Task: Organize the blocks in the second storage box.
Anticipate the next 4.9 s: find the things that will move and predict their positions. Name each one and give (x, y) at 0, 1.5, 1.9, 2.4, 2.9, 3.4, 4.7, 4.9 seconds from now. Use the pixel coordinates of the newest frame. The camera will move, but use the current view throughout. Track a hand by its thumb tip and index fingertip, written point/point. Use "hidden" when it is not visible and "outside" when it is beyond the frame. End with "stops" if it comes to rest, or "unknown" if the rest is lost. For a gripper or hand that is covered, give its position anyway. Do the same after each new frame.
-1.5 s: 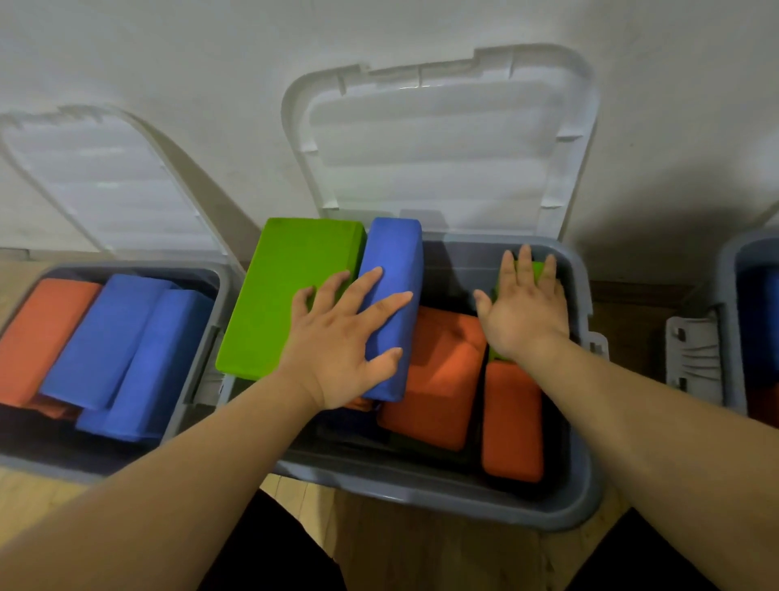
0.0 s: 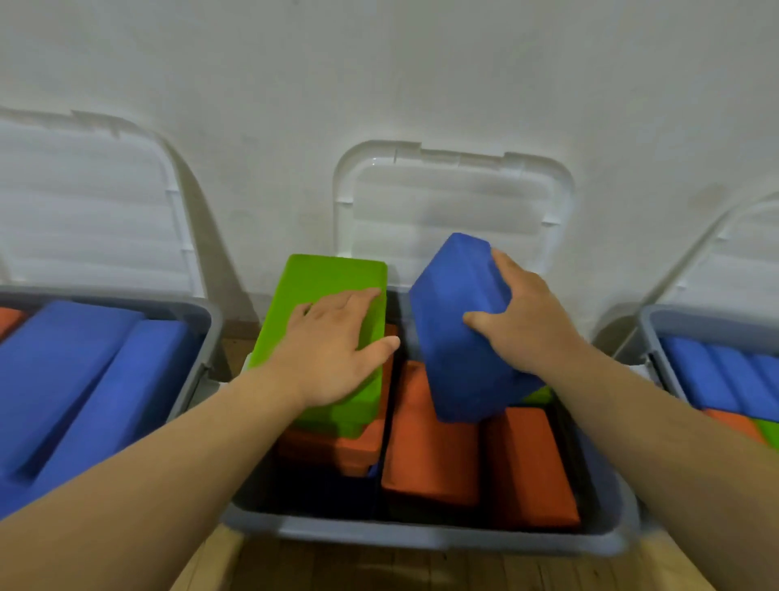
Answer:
blue foam block: (469, 329) (330, 269) (331, 269) (330, 268) (340, 266) (342, 267) (242, 290) (242, 290)
orange foam block with a dark scuff line: (432, 439) (436, 435) (435, 451) (441, 437) (481, 229) (502, 158) (347, 214) (348, 214)
green foam block: hidden hidden hidden hidden (450, 438) (450, 438) (433, 453) (433, 453)
green foam block: (324, 329) (337, 381) stops
left hand: (397, 337)/(377, 286) (363, 294)/(352, 261) (358, 295)/(348, 261) (358, 294)/(348, 259) (368, 290)/(349, 250) (364, 274)/(311, 187) (401, 312)/(384, 224) (400, 308)/(384, 224)
right hand: (467, 313)/(498, 249) (422, 386)/(428, 350) (411, 409)/(422, 347) (445, 401)/(420, 341) (500, 213)/(553, 129) (535, 154)/(647, 66) (409, 416)/(424, 370) (409, 424)/(430, 374)

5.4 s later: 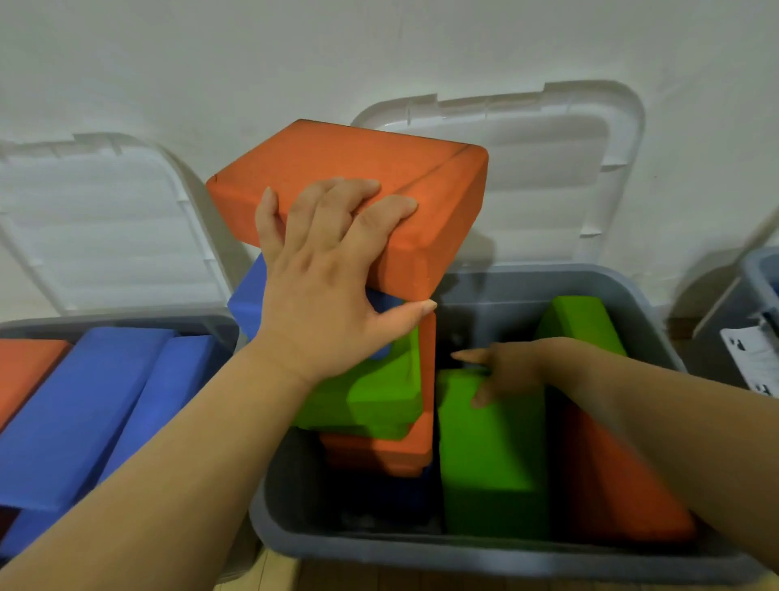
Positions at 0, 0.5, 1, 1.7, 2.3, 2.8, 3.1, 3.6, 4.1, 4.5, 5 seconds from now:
blue foam block: (251, 299) (251, 299) (251, 299) (251, 299) (251, 299) (340, 252) (344, 251) (343, 256) (349, 258) (350, 263) (389, 259)
orange foam block with a dark scuff line: (355, 195) (355, 204) (363, 205) (367, 208) (395, 180) (589, 138) (582, 228) (528, 319) (505, 458) (490, 456) (490, 456)
green foam block: (492, 448) (519, 399) (533, 414) (570, 469) stops
left hand: (432, 304)/(399, 203) (434, 310)/(400, 208) (436, 308)/(402, 206) (436, 313)/(403, 204) (430, 319)/(375, 182) (405, 312)/(380, 252) (409, 313)/(381, 253) (409, 319)/(381, 247) (410, 319)/(383, 249) (405, 321)/(379, 253) (387, 292)/(360, 233)
right hand: (477, 405)/(458, 352) (504, 366)/(491, 301) (503, 358)/(515, 298) (519, 389)/(521, 320) (475, 158)/(503, 125) (683, 93)/(709, 37) (601, 151)/(625, 79) (517, 257)/(527, 197) (459, 427)/(468, 363) (458, 408)/(456, 336) (406, 311)/(421, 228)

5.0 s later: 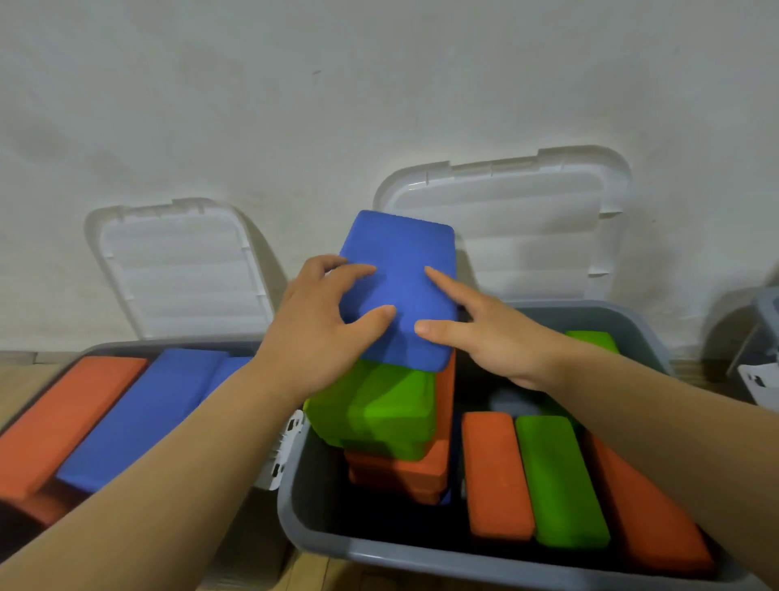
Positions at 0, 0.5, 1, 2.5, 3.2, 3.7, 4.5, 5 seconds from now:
blue foam block: (397, 288) (478, 250) (531, 256) (529, 375) (544, 402) stops
green foam block: (375, 396) (375, 396) (391, 356) (386, 353) (383, 353) (453, 274) (518, 351) (482, 342)
left hand: (392, 311)/(377, 269) (470, 351)/(465, 285) (437, 353)/(422, 316) (436, 356)/(420, 318) (390, 350)/(361, 311) (456, 316)/(420, 271) (421, 398)/(407, 356) (416, 404)/(404, 358)
right hand: (410, 329)/(428, 266) (509, 249)/(547, 199) (577, 232)/(585, 172) (518, 349)/(529, 336) (427, 385)/(430, 320) (482, 296)/(525, 228) (505, 286)/(518, 252) (455, 312)/(463, 268)

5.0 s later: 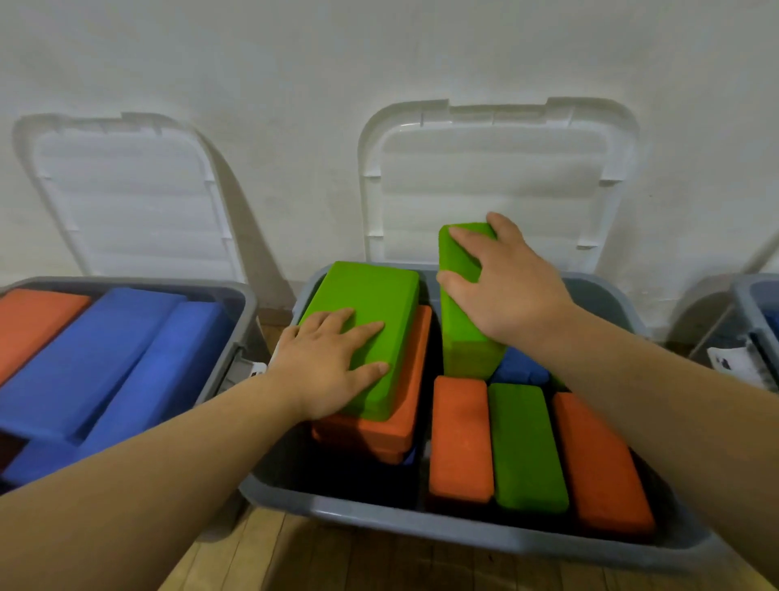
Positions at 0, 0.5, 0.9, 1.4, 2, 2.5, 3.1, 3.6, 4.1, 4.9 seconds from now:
green foam block: (469, 299) (458, 322) (463, 336) stops
green foam block: (359, 331) (359, 331) (359, 331) (384, 319) (575, 365) (385, 355) stops
orange foam block: (385, 424) (385, 424) (385, 424) (385, 424) (385, 424) (371, 369) (363, 349) (508, 269) (568, 333) (514, 307)
orange foam block: (371, 450) (371, 450) (371, 450) (371, 450) (371, 450) (371, 450) (371, 450) (371, 450) (371, 450) (358, 387)
left hand: (388, 363)/(380, 316) (386, 361)/(381, 314) (386, 363)/(375, 313) (372, 401)/(370, 331) (504, 439)/(500, 350) (324, 439)/(324, 350) (339, 404)/(331, 341) (485, 339)/(469, 275) (419, 375)/(413, 294) (294, 434)/(274, 360)
right hand: (440, 268)/(453, 222) (429, 303)/(447, 284) (440, 330)/(457, 302) (413, 352)/(419, 284) (558, 365)/(579, 298) (377, 434)/(386, 359) (391, 404)/(391, 314) (535, 287)/(563, 210) (491, 273)/(510, 206) (355, 402)/(420, 355)

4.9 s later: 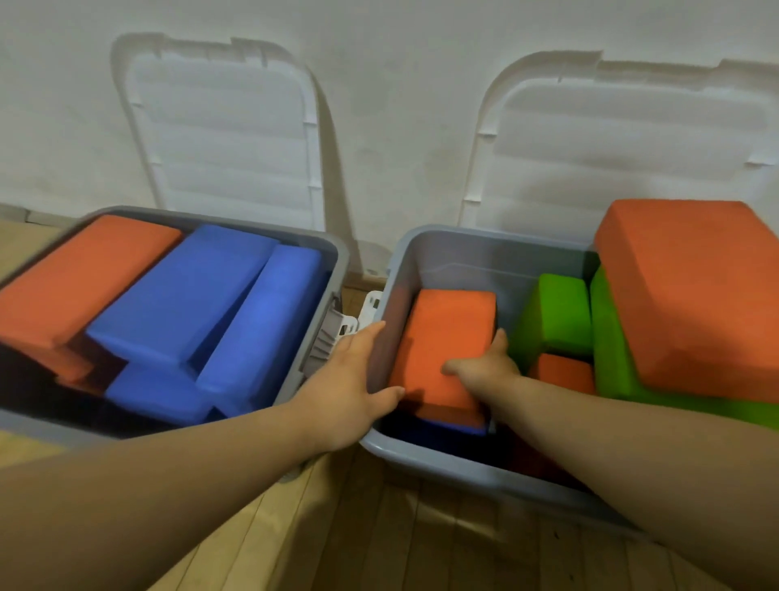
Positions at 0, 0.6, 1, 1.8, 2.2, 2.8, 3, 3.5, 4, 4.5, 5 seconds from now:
orange foam block: (444, 353) (455, 222) (373, 233) (360, 233) (361, 234) (363, 238) (364, 240) (368, 241) (407, 229) (466, 258) (461, 373)
blue foam block: (441, 434) (441, 434) (441, 434) (443, 368) (457, 365) (475, 370) (489, 364) (501, 398) (508, 410) stops
left hand: (404, 389)/(382, 314) (424, 271)/(378, 194) (362, 270)/(324, 213) (354, 273)/(312, 219) (354, 266)/(313, 215) (353, 263)/(313, 217) (353, 262)/(314, 217) (356, 257)/(318, 215) (394, 237)/(357, 190) (439, 238)/(422, 169) (448, 341)/(445, 301)
right hand: (441, 367)/(506, 330) (476, 232)/(538, 154) (450, 332)/(489, 315) (430, 342)/(482, 297) (452, 316)/(479, 292) (483, 310)/(485, 274) (495, 308)/(491, 272) (480, 406)/(489, 320) (444, 321)/(464, 201) (462, 243)/(488, 160) (472, 344)/(489, 314)

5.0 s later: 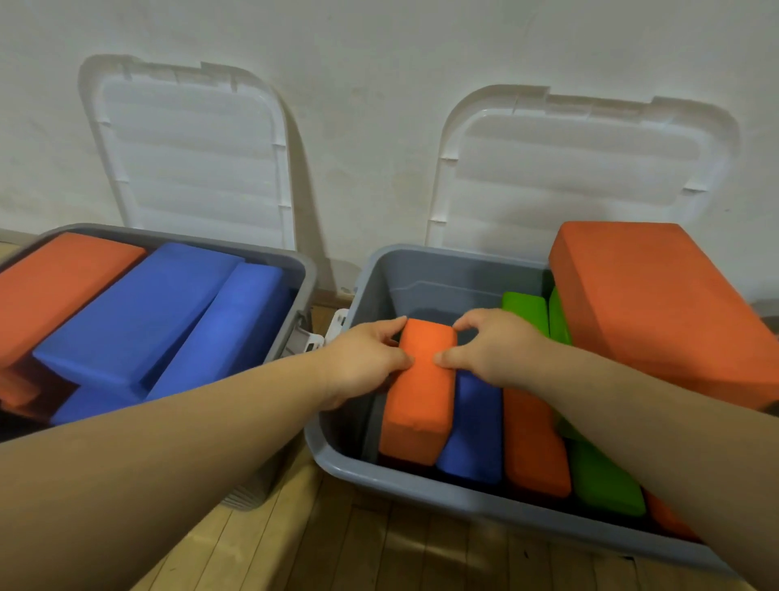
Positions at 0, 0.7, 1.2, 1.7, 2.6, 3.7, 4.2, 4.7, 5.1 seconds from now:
green foam block: (561, 327) (561, 327) (561, 327) (561, 327) (561, 327) (638, 362) (574, 293) (457, 231) (453, 265)
orange foam block: (657, 307) (657, 307) (661, 301) (577, 230) (517, 287) (535, 310) (583, 319) stops
orange foam block: (420, 390) (417, 416) stops
left hand: (410, 358)/(409, 318) (479, 342)/(470, 291) (654, 429)/(613, 298) (605, 282)/(551, 159) (537, 290)/(512, 213) (554, 356)/(522, 318) (573, 302)/(541, 233) (471, 232)/(446, 150) (486, 240)/(468, 176)
right hand: (434, 360)/(452, 330) (542, 374)/(503, 284) (665, 398)/(665, 280) (591, 340)/(609, 205) (547, 353)/(570, 294) (606, 339)/(645, 294) (592, 260)/(599, 251) (481, 343)/(490, 300) (483, 368)/(493, 317)

